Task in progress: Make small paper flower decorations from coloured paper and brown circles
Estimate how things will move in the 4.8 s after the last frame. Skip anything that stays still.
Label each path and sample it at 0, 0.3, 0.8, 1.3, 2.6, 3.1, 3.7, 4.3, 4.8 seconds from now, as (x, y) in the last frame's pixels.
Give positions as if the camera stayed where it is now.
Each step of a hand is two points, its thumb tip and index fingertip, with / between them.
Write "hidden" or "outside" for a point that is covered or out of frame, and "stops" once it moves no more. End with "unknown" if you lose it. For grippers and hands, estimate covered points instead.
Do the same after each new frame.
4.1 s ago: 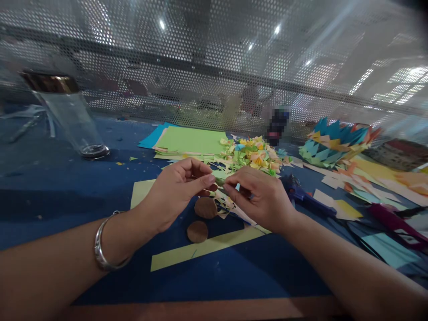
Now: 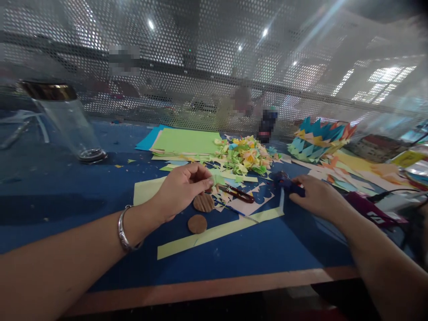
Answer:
small green paper cutout: (217, 179) (218, 187) (216, 197) (217, 200) (214, 190) (218, 192) (221, 192) (219, 194) (223, 189)
blue hot glue gun: (292, 186) (288, 191) (275, 206) (269, 211) (296, 194) (300, 201) (285, 186) stops
left hand: (216, 182)/(213, 183) (220, 187)/(216, 189) (216, 195)/(216, 199) (215, 199)/(217, 205) (215, 187)/(217, 190) (218, 187)/(215, 189) (221, 185)/(214, 190) (224, 192)/(219, 188) (222, 188)/(219, 181)

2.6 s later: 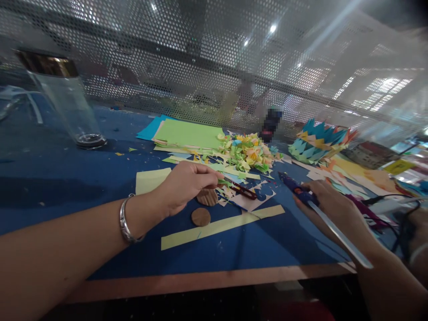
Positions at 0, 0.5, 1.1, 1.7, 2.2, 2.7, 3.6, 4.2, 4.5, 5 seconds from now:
small green paper cutout: (224, 182) (228, 184) (232, 184) (230, 186) (233, 182) (210, 169) hidden hidden hidden hidden
blue hot glue gun: (300, 192) (301, 200) (295, 181) stops
small dark thread snips: (241, 189) (241, 189) (241, 189) (241, 189) (241, 189) (241, 189) (234, 181) (233, 179) (233, 171) (226, 165)
pale yellow paper square: (152, 182) (152, 182) (152, 182) (152, 182) (152, 182) (152, 182) (157, 183) (161, 172) (180, 167) (199, 165)
left hand: (222, 180)/(223, 183) (225, 180)/(221, 182) (229, 178)/(220, 183) (232, 185)/(226, 181) (229, 182)/(226, 174) (208, 169)/(208, 167) (166, 182)/(163, 169) (172, 173)/(167, 165) (193, 169)/(194, 166) (210, 161)/(211, 161)
right hand: (298, 197)/(300, 195) (301, 207)/(303, 200) (268, 199)/(267, 199) (236, 189)/(238, 196) (238, 186)/(239, 193) (244, 199)/(246, 202) (248, 191)/(248, 191) (240, 188)/(244, 186) (242, 180)/(243, 177) (231, 174)/(225, 169)

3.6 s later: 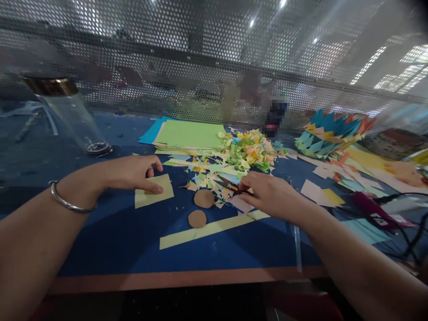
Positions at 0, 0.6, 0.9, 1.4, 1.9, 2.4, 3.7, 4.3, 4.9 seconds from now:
small dark thread snips: (229, 185) (229, 181) (229, 174) (218, 171) (219, 175) (220, 173) (216, 177) stops
pale yellow paper square: (154, 190) (156, 185) (172, 181) (189, 180) (195, 185) (196, 182) (191, 181) (192, 183) (194, 187)
left hand: (164, 188)/(163, 173) (167, 181)/(162, 173) (186, 177)/(188, 173) (201, 169)/(204, 166) (207, 175)/(208, 178) (207, 173)/(210, 174) (205, 174)/(205, 177) (206, 177)/(205, 179) (207, 180)/(203, 182)
right hand: (244, 193)/(245, 193) (237, 189)/(240, 188) (239, 182)/(240, 179) (224, 179)/(220, 173) (225, 172)/(227, 189) (223, 173)/(230, 192) (222, 183)/(228, 193) stops

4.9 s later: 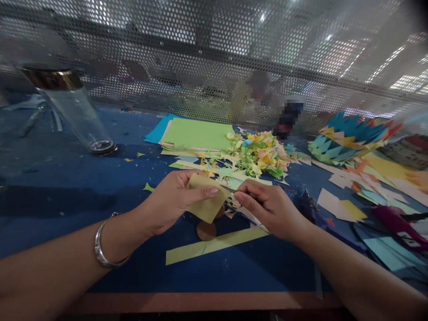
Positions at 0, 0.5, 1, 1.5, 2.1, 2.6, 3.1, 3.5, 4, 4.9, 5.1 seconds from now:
pale yellow paper square: (207, 198) (208, 202) (208, 207) (208, 211) (207, 212) (211, 212) (213, 212) (213, 214) (214, 214) (217, 216) (216, 217)
left hand: (222, 190)/(216, 191) (224, 192)/(215, 195) (225, 197)/(219, 200) (227, 201)/(223, 203) (226, 199)/(224, 201) (225, 195)/(221, 201) (226, 194)/(224, 200) (226, 195)/(225, 201) (222, 192)/(217, 200) (226, 196)/(218, 205) (224, 198)/(219, 210)

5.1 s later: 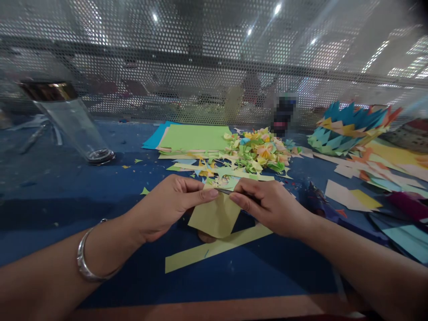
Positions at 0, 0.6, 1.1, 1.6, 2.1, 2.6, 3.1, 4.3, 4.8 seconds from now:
small dark thread snips: (226, 191) (226, 191) (228, 191) (227, 192) (227, 192) (226, 193) (226, 194) (236, 175) (240, 173)
pale yellow paper square: (215, 214) (216, 215) (217, 218) (219, 221) (220, 223) (221, 228) (221, 231) (143, 214) (143, 214)
thin pale yellow paper sliver: hidden hidden hidden hidden hidden hidden hidden (217, 199) (228, 200)
left hand: (221, 192)/(218, 206) (224, 194)/(221, 206) (225, 195)/(221, 208) (226, 197)/(223, 208) (227, 202)/(225, 211) (227, 201)/(221, 214) (228, 202)/(224, 214) (169, 176)/(169, 172) (219, 197)/(218, 203)
right hand: (232, 197)/(242, 206) (232, 197)/(243, 205) (232, 198)/(243, 206) (232, 198)/(243, 206) (232, 199)/(242, 207) (231, 201)/(241, 208) (231, 201)/(240, 208) (240, 182)/(247, 189) (242, 177)/(256, 186)

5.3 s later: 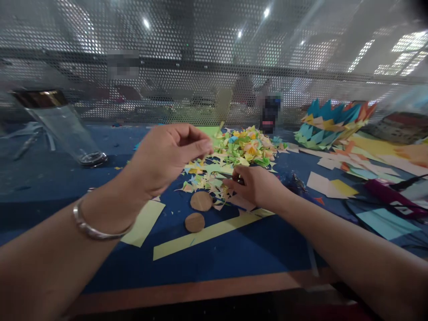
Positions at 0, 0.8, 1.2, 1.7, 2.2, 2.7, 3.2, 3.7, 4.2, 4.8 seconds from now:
thin pale yellow paper sliver: (213, 147) (212, 168) (214, 168) (214, 175) (216, 175) (217, 177) (219, 175) (220, 175) (219, 174) (221, 171)
left hand: (213, 144)/(211, 148) (215, 164)/(211, 165) (218, 166)/(213, 166) (216, 164)/(209, 159) (221, 177)/(214, 161) (222, 181)/(216, 163) (226, 181)/(218, 162) (225, 182)/(219, 162) (225, 181)/(220, 163) (224, 187)/(223, 164)
right hand: (226, 181)/(237, 185) (224, 188)/(210, 175) (224, 189)/(213, 182) (224, 182)/(221, 181) (219, 175)/(221, 175) (220, 174)/(224, 173) (220, 174)/(227, 167) (220, 174)/(225, 165) (222, 173)/(227, 166) (223, 170)/(227, 164)

